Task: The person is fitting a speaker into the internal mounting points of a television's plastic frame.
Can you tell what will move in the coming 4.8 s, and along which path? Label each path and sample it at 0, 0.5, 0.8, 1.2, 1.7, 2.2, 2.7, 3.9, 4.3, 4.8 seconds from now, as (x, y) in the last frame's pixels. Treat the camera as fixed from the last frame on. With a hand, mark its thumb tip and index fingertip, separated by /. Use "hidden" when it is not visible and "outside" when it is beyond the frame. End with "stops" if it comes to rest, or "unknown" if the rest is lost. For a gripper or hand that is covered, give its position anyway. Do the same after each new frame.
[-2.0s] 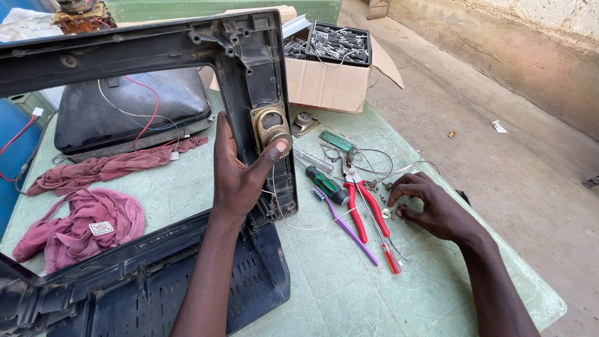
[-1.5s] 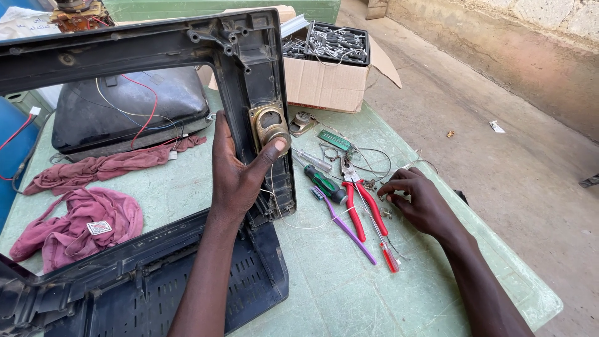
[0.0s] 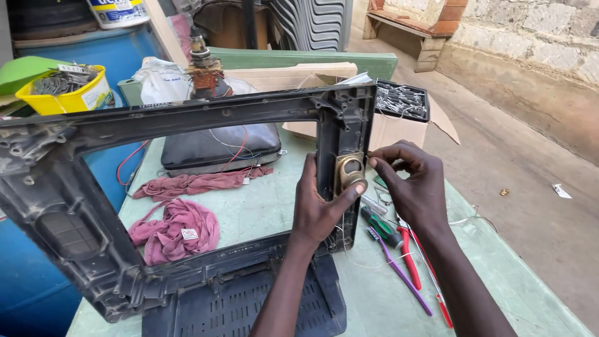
black plastic TV frame: (211, 112) (221, 114) stops
right hand: (367, 159)/(368, 155) (364, 160)/(365, 157) (365, 158)/(365, 157) (366, 159)/(363, 163) (374, 156)/(371, 164) (380, 157)/(372, 171) (365, 162)/(366, 165) (366, 163)/(365, 168) (364, 158)/(370, 168) (362, 161)/(361, 167)

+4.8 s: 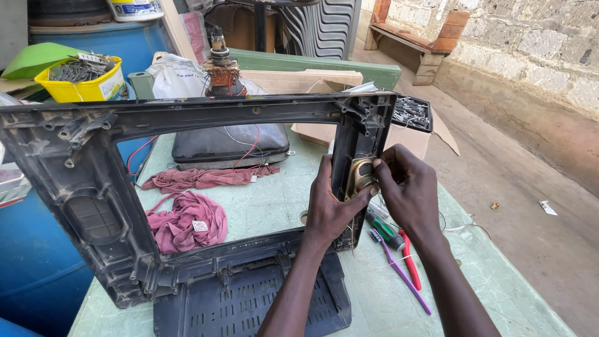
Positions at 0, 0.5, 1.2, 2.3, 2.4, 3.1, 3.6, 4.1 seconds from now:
small metal screw: hidden hidden hidden (449, 239) (441, 226) (359, 167) (353, 165) (354, 162)
left hand: (374, 188)/(354, 162) (373, 190)/(351, 161) (373, 188)/(351, 159) (374, 185)/(355, 158) (377, 184)/(356, 158) (370, 185)/(352, 170) (367, 176)/(352, 168) (366, 177)/(354, 169)
right hand: (377, 162)/(375, 168) (411, 159)/(405, 173) (445, 255)/(437, 255) (448, 240)/(443, 239) (444, 226)/(439, 230) (359, 170)/(360, 165) stops

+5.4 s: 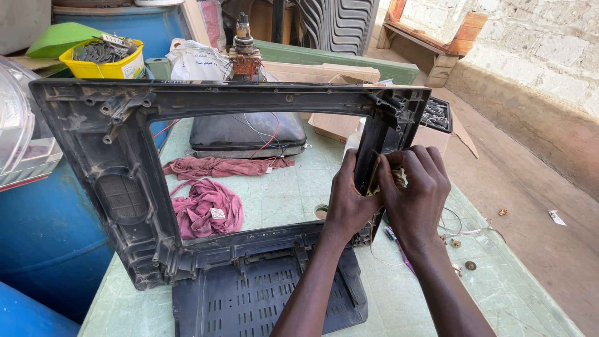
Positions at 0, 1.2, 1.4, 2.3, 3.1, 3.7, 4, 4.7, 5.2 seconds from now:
small brass-coloured speaker: (398, 176) (397, 175) (395, 175) (391, 169) stops
small metal screw: hidden hidden hidden hidden (409, 202) (388, 189) (387, 187) (389, 187) (383, 192)
left hand: (391, 172)/(378, 161) (389, 169)/(379, 161) (391, 168)/(381, 160) (399, 181)/(376, 154) (400, 177)/(376, 149) (396, 173)/(375, 152) stops
right hand: (385, 154)/(387, 161) (383, 157)/(386, 160) (379, 158)/(386, 157) (470, 279)/(462, 269) (406, 205)/(408, 202) (386, 187)/(387, 190) (386, 189)/(388, 193) (391, 186)/(384, 195) (386, 196)/(386, 194)

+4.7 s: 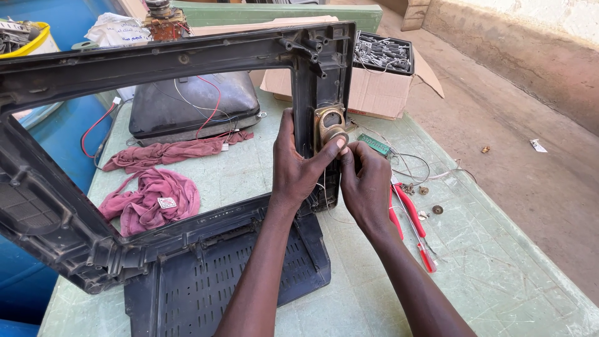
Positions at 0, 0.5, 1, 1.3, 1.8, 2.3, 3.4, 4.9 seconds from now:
black plastic TV frame: (178, 59) (176, 59) (178, 60) (179, 59) (179, 60) (178, 60) (180, 60) (189, 77)
small brass-coloured speaker: (331, 126) (331, 126) (332, 128) (332, 128) (332, 128) (332, 129) (334, 129) (343, 143)
left hand: (342, 137)/(317, 118) (343, 135)/(317, 117) (344, 136)/(317, 116) (344, 137)/(317, 117) (345, 138)/(317, 118) (345, 138)/(318, 118) (346, 140)/(320, 115) (304, 163)/(301, 145)
right hand: (346, 148)/(339, 158) (342, 158)/(342, 156) (345, 150)/(341, 162) (345, 156)/(344, 155) (345, 152)/(344, 157) (342, 154)/(345, 158) (433, 220)/(428, 213) (327, 184)/(326, 179)

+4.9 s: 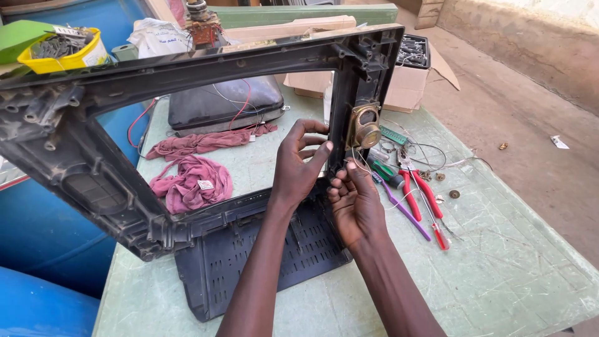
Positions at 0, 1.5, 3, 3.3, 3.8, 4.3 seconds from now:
small metal screw: (349, 160) (349, 153) stops
left hand: (330, 144)/(327, 128) (344, 155)/(342, 147) (338, 152)/(339, 145) (344, 145)/(337, 143) stops
right hand: (349, 166)/(348, 161) (348, 154)/(345, 157) (352, 150)/(338, 159) (352, 150)/(340, 157) (352, 151)/(345, 155) (344, 150)/(344, 155)

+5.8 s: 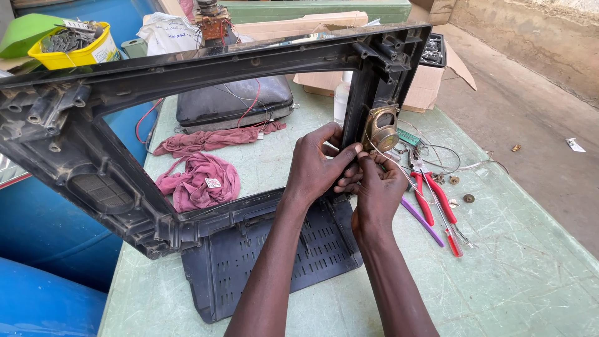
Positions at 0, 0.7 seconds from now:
right hand: (359, 153)/(361, 158) (348, 177)/(341, 176)

